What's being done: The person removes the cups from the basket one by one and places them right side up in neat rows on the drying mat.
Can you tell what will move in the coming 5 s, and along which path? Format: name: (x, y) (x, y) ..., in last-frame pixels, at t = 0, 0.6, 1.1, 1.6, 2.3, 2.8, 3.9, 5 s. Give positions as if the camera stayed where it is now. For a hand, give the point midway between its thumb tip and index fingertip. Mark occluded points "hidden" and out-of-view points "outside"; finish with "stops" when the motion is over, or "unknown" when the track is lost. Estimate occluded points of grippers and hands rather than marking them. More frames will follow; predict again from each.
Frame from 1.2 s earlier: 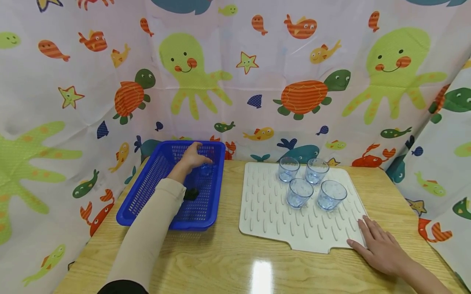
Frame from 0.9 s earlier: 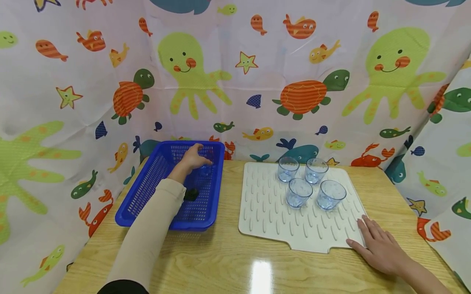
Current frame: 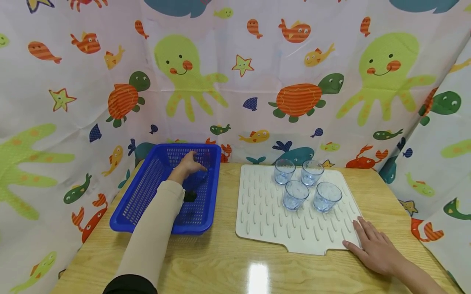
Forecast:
clear blue-tinted glass cup: (199, 169) (200, 167) (203, 164) (205, 157) (225, 149) (243, 152) (256, 158) (260, 161)
left hand: (203, 161) (205, 161) (208, 157) (209, 150) (229, 144) (247, 147) (259, 153) (264, 155)

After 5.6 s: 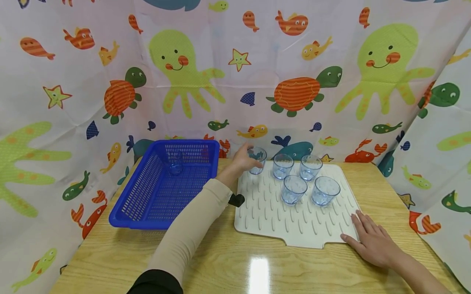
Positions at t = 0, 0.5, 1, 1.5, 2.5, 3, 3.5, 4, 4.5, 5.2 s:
left hand: (260, 155) (258, 157) (258, 158) (259, 160) (256, 157) (252, 155) (247, 157) (226, 151) (199, 147) (180, 147)

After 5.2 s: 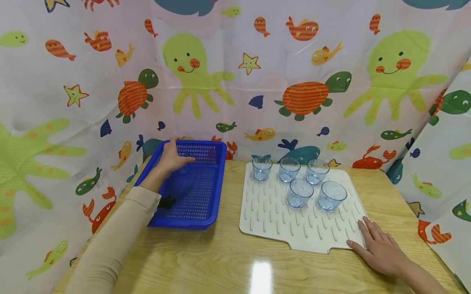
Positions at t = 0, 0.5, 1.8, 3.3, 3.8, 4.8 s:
left hand: (189, 147) (186, 149) (185, 151) (181, 155) (183, 156) (192, 154)

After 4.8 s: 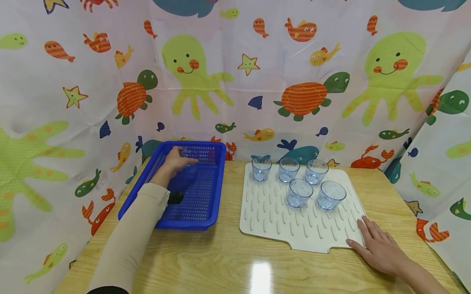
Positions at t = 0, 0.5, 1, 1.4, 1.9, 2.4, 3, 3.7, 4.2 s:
clear blue-tinted glass cup: (188, 163) (191, 162) (194, 161) (196, 160) (199, 160) (203, 160) (205, 160) (210, 158) (213, 158)
left hand: (191, 154) (194, 155) (196, 154) (199, 154) (203, 154) (206, 154) (208, 155) (214, 154) (217, 152)

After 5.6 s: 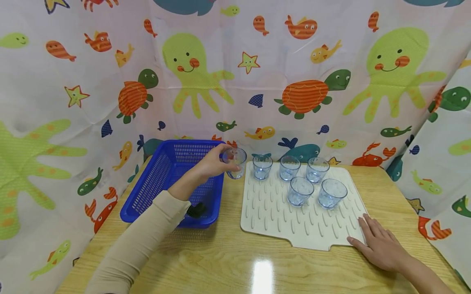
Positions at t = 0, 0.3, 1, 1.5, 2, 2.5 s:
clear blue-tinted glass cup: (234, 163) (239, 166) (253, 176) (256, 177) (259, 180) (261, 185)
left hand: (239, 158) (244, 162) (258, 171) (260, 173) (263, 175) (265, 180)

